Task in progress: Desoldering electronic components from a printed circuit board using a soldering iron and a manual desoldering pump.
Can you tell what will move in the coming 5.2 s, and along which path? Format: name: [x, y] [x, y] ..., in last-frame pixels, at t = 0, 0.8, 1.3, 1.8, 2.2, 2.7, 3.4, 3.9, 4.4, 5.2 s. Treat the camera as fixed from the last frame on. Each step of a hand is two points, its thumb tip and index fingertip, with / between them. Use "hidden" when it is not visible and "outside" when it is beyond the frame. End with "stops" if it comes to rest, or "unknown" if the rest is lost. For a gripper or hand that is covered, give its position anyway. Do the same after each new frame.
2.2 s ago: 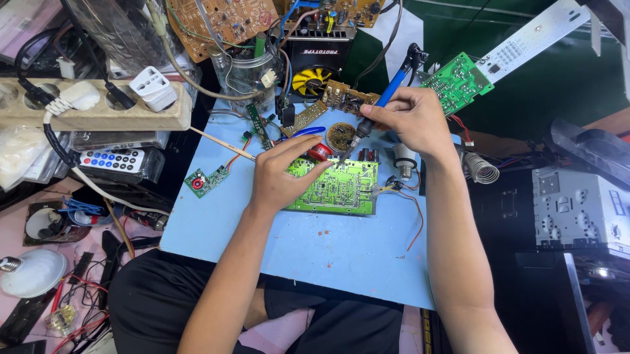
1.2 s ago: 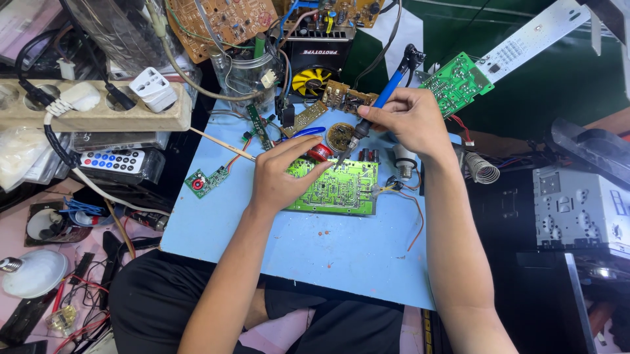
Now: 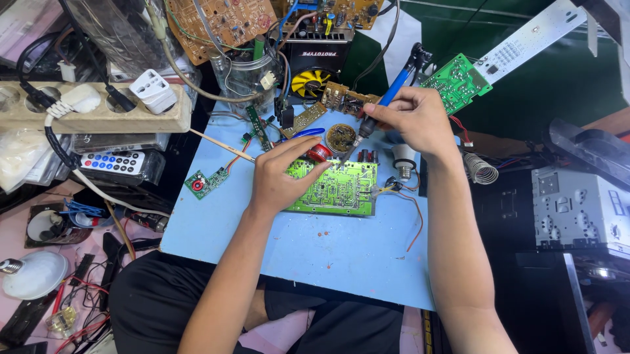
blue-handled soldering iron: [383, 104] [386, 102] [386, 101] [388, 100] [389, 100] [388, 101] [401, 97] stops
red solder wire spool: [319, 153] [306, 150] [306, 153] [307, 154] [307, 151] [309, 149] [338, 123] [335, 123] [331, 136] [331, 147]
left hand: [327, 161]/[322, 139] [313, 156]/[317, 135] [315, 157]/[318, 142] [312, 152]/[319, 145] [307, 149]/[318, 138] [307, 150]/[315, 136] [331, 130]/[337, 115] [332, 132]/[331, 108] [335, 152]/[336, 129] [341, 166]/[335, 146]
right hand: [367, 110]/[376, 109] [371, 104]/[379, 103] [370, 104]/[378, 104] [373, 105]/[381, 104] [375, 104]/[382, 104] [374, 104]/[381, 104] [384, 104]/[389, 99] stops

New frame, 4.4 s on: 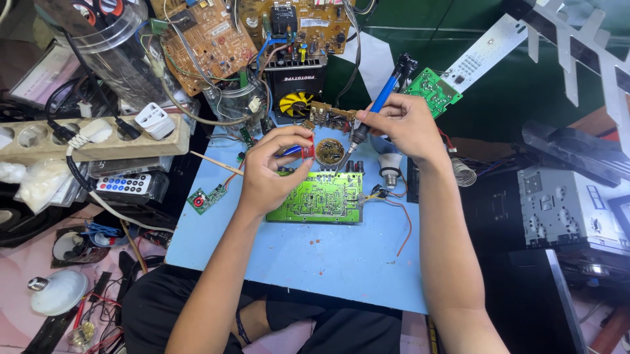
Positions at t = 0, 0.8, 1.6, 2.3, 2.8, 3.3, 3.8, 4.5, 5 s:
blue-handled soldering iron: [375, 109] [374, 110] [373, 111] [376, 110] [374, 110] [369, 112] [369, 112] [359, 119] [358, 121]
red solder wire spool: [307, 149] [309, 160] [310, 162] [309, 152] [302, 153] [291, 157] [287, 164] [292, 168] [300, 173]
left hand: [312, 164]/[311, 143] [319, 176]/[313, 159] [320, 177]/[311, 154] [317, 160]/[314, 143] [310, 166]/[307, 164] [302, 170]/[304, 166] [294, 172]/[289, 154] [300, 173]/[294, 156] [313, 177]/[306, 162]
right hand: [359, 118]/[365, 112] [359, 117]/[363, 113] [358, 117]/[364, 113] [362, 116]/[368, 111] [358, 118]/[364, 113] [356, 118]/[362, 114] [360, 109]/[364, 112] [348, 129]/[353, 122] [348, 132]/[358, 128]

